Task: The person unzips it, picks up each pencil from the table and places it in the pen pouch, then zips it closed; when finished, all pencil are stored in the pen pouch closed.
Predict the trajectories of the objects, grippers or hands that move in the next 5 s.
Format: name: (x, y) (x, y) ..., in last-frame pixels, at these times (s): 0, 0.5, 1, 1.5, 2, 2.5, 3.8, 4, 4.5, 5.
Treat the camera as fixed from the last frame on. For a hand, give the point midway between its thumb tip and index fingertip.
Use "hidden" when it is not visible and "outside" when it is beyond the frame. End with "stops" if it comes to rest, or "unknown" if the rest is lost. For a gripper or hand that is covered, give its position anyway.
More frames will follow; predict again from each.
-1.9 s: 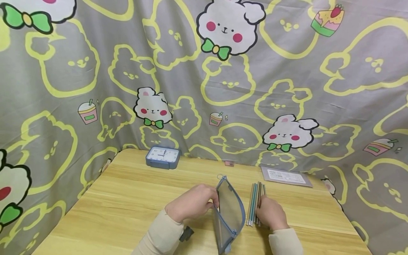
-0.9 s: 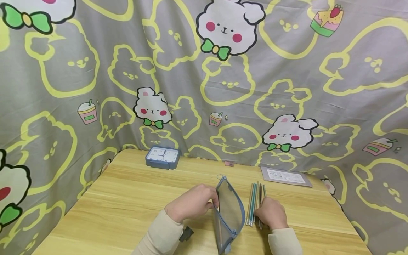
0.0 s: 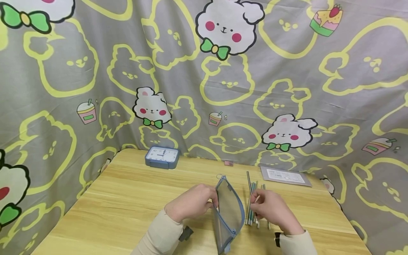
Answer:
dark brown pencil: (252, 198) (243, 205) (236, 208) (234, 208) (231, 208) (222, 220) hidden hidden hidden hidden
gray-blue pencil: (266, 203) (266, 203) (266, 203) (266, 203) (266, 203) (266, 203) (266, 203) (264, 202) (263, 202) (253, 201)
right hand: (253, 208) (247, 217) (239, 220) (236, 218) (234, 218) (237, 216) (269, 210) (266, 211) (265, 210) (253, 205)

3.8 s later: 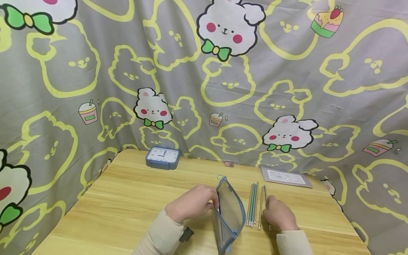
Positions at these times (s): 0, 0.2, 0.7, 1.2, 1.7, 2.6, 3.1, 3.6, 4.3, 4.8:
gray-blue pencil: (266, 203) (265, 203) (264, 203) (254, 202) (244, 208) (234, 210) (230, 208) (228, 208) (221, 222) hidden
right hand: (269, 211) (267, 212) (265, 211) (254, 206) (245, 212) (234, 214) (232, 212) (231, 212) (232, 212) (258, 205)

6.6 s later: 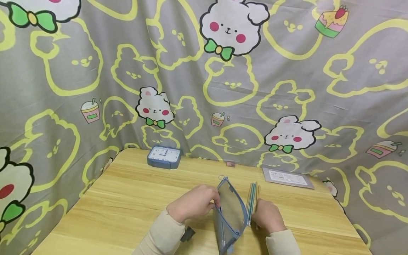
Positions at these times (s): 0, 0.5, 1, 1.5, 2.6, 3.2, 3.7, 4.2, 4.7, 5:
yellow pencil: (257, 201) (251, 193) (238, 200) (235, 203) (238, 208) (233, 206) (230, 206) (229, 206) hidden hidden
right hand: (257, 217) (256, 208) (250, 221) (252, 229) (258, 234) (243, 228) (236, 223) (233, 223) (242, 215) (264, 208)

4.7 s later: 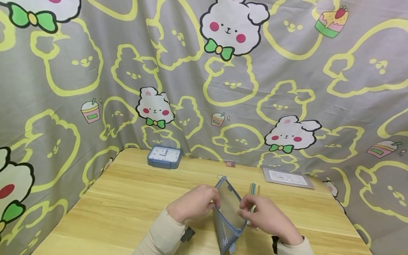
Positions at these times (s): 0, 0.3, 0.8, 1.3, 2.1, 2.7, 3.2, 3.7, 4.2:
yellow pencil: (258, 195) (258, 195) (258, 195) (257, 203) (260, 198) hidden hidden (234, 212) (235, 208)
right hand: (242, 215) (264, 209) (268, 213) (259, 216) (257, 207) (250, 215) (239, 218) (234, 211) (234, 209)

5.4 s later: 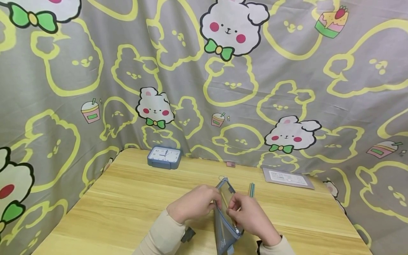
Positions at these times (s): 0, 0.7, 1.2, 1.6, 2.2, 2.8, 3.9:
teal pencil: (253, 192) (253, 192) (253, 192) (253, 192) (251, 201) (252, 199) (239, 216)
right hand: (229, 213) (227, 214) (240, 205) (258, 209) (255, 213) (254, 206) (236, 219)

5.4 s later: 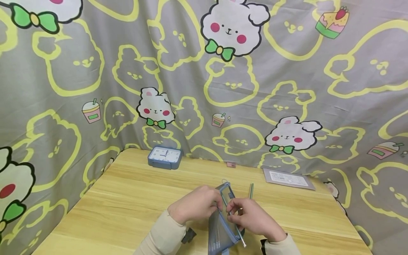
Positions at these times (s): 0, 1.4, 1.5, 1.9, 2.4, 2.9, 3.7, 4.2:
teal pencil: (233, 220) (229, 232) (229, 232) (230, 229) (226, 227) hidden hidden hidden
right hand: (228, 218) (226, 229) (226, 229) (226, 223) (223, 221) (223, 219) (242, 204) (250, 206)

